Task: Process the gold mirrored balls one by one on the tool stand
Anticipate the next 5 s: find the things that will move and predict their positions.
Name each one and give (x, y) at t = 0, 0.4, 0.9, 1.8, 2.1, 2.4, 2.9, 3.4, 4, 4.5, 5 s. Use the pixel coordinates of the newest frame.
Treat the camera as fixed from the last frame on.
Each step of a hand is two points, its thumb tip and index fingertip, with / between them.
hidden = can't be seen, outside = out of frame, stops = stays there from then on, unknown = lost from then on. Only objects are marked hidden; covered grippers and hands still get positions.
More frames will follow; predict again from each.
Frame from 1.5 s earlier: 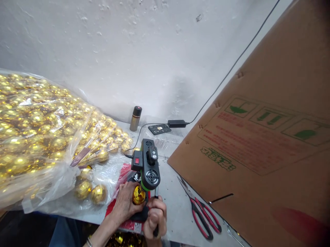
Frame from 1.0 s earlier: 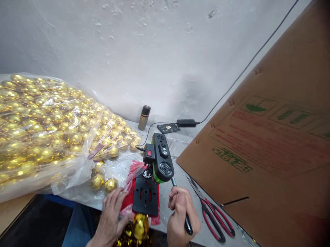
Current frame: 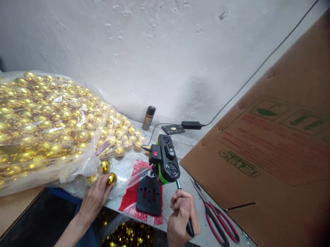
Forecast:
gold mirrored ball: (111, 179) (120, 175) (140, 185) (148, 190) (149, 193) (150, 192) (150, 192) (150, 192) stops
metal press lever with black grip: (186, 213) (185, 213) (187, 213) (188, 215) (188, 214) (189, 213) (181, 216) (180, 215) (180, 214) (174, 213) (191, 205)
left hand: (108, 183)/(111, 177) (122, 176)/(120, 166) (141, 180)/(137, 176) (150, 195)/(149, 181) (150, 199)/(151, 187) (152, 197)/(151, 186) (151, 198)/(151, 188) (152, 198)/(151, 187) (151, 198)/(151, 186) (152, 198)/(152, 184) (152, 197)/(151, 183)
right hand: (183, 198)/(172, 210) (184, 198)/(173, 211) (184, 197)/(173, 210) (184, 199)/(173, 212) (185, 198)/(172, 210) (186, 198)/(174, 212) (177, 206)/(165, 210) (177, 206)/(165, 210) (178, 206)/(165, 210) (176, 206)/(164, 212) (187, 191)/(175, 203)

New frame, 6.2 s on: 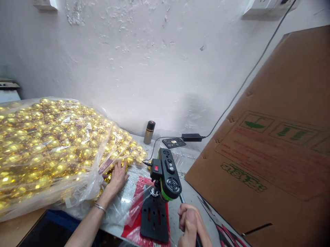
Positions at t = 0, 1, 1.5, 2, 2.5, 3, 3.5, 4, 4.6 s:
gold mirrored ball: (122, 164) (137, 193) (150, 209) (155, 210) stops
metal press lever with black grip: hidden (196, 227) (196, 228) (196, 230) (192, 236) (188, 241) (187, 241) (186, 240) (177, 239)
left hand: (125, 173)/(125, 164) (139, 187)/(139, 188) (151, 213)/(150, 198) (156, 217)/(155, 203) (156, 221)/(155, 208) stops

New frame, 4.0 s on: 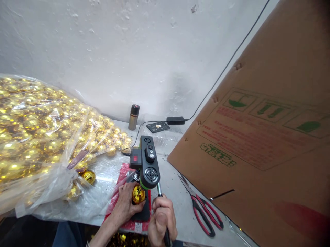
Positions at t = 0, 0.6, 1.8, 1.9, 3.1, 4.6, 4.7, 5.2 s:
gold mirrored ball: (88, 178) (88, 178) (104, 184) (108, 185) (135, 196) (138, 195) stops
metal press lever with black grip: (164, 220) (156, 218) (169, 217) (168, 217) (173, 215) (164, 220) stops
left hand: (140, 202)/(140, 189) (140, 202)/(140, 189) (106, 183)/(109, 171) (110, 186)/(111, 173) (137, 201)/(136, 185) (140, 202)/(139, 189) (140, 202)/(139, 188) (140, 201)/(140, 186)
right hand: (161, 211)/(150, 218) (157, 214)/(146, 217) (165, 200)/(155, 217) (165, 200)/(155, 217) (168, 195)/(157, 212) (162, 210)/(150, 215) stops

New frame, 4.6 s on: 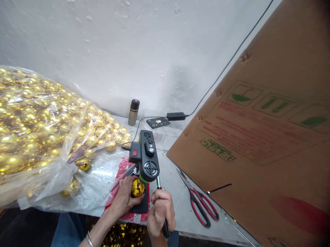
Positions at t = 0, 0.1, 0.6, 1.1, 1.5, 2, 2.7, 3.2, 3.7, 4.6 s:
gold mirrored ball: (137, 188) (137, 188) (137, 189) (137, 188) (135, 196) hidden hidden hidden hidden hidden
gold mirrored ball: (84, 164) (84, 164) (84, 164) (84, 164) (84, 164) (94, 167) (109, 172) (132, 189) (134, 189) (138, 188)
metal press lever with black grip: (163, 211) (163, 212) (162, 210) (159, 207) (172, 203) (167, 203) (166, 207) (169, 207) (169, 208) (163, 211)
left hand: (139, 195)/(139, 182) (139, 195)/(139, 182) (140, 194)/(140, 180) (139, 194)/(140, 179) (139, 202)/(139, 184) (93, 169)/(99, 160) (116, 171)/(115, 158) (134, 193)/(135, 179) unknown
right hand: (160, 203)/(148, 207) (160, 203)/(149, 207) (160, 202)/(149, 207) (158, 204)/(147, 207) (167, 187)/(156, 201) (163, 191)/(155, 205) (163, 193)/(153, 207) (165, 189)/(154, 202) (164, 191)/(154, 202) (161, 200)/(149, 208)

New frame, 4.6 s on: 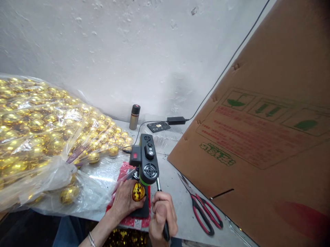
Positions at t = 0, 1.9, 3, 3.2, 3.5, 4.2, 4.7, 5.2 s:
gold mirrored ball: (138, 192) (139, 192) (134, 226) hidden hidden hidden hidden hidden
gold mirrored ball: (93, 157) (93, 157) hidden hidden (96, 168) (117, 181) (135, 193) (137, 192)
metal press lever with black grip: (163, 214) (163, 211) (166, 206) (166, 207) (165, 208) (167, 207) (166, 210) (166, 211)
left hand: (140, 196)/(138, 188) (141, 195)/(140, 185) (98, 169)/(102, 164) (92, 160)/(95, 157) (105, 166)/(106, 162) (120, 168)/(120, 168) (138, 193)/(136, 179) unknown
right hand: (161, 203)/(150, 211) (162, 201)/(150, 210) (161, 193)/(153, 201) (160, 192)/(152, 200) (161, 194)/(152, 202) (163, 190)/(152, 202) (163, 194)/(151, 203) (162, 195)/(152, 206)

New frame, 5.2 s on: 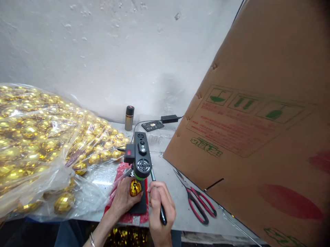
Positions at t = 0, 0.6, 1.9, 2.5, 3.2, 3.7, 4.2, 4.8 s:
gold mirrored ball: (133, 189) (135, 188) (135, 188) (135, 189) (133, 208) hidden hidden hidden
gold mirrored ball: hidden hidden hidden hidden hidden (110, 157) (119, 170) (132, 187)
metal press lever with black grip: (159, 202) (158, 208) (160, 209) (154, 210) (163, 197) hidden hidden (163, 200)
right hand: (155, 189)/(147, 199) (155, 199)/(144, 208) (154, 201)/(146, 209) (152, 203)/(144, 211) (160, 180)/(150, 196) unknown

